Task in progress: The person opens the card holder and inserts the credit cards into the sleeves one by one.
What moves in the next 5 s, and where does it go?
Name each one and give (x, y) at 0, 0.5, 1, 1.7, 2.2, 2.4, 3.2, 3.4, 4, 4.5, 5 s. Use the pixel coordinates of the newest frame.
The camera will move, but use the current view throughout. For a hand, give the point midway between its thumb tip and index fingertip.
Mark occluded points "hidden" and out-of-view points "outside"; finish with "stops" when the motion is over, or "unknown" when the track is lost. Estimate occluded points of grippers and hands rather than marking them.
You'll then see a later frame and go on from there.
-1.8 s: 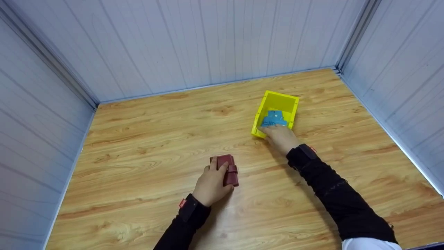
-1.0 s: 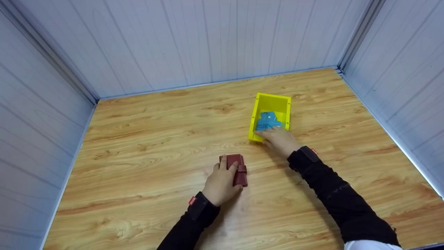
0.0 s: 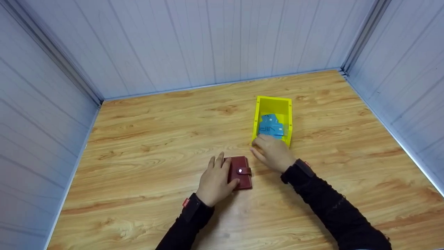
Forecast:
left hand: (232, 167) (232, 170) (233, 170) (232, 171) (233, 172) (233, 172) (233, 172) (233, 172) (249, 179) (246, 176) (218, 167)
right hand: (250, 147) (237, 168) (238, 172) (237, 171) (240, 170) (242, 167) (260, 170) stops

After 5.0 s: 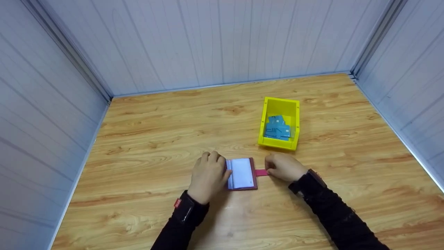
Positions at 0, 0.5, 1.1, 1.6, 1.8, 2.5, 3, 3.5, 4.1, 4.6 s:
left hand: (224, 166) (217, 174) (221, 178) stops
right hand: (266, 170) (267, 170) (265, 159) (268, 119) (271, 115) (270, 129) (271, 130) (272, 130) (276, 120) (279, 109)

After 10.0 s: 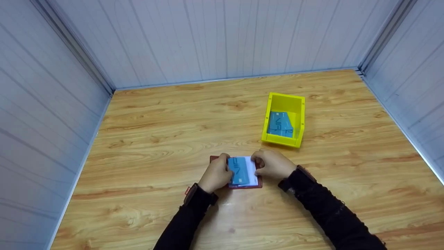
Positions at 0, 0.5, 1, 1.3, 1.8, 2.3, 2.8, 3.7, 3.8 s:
left hand: (228, 163) (233, 163) (236, 167) (233, 163) (226, 171) stops
right hand: (251, 167) (252, 165) (251, 166) (251, 166) (252, 158) (268, 117) (274, 116) (274, 123) (274, 123)

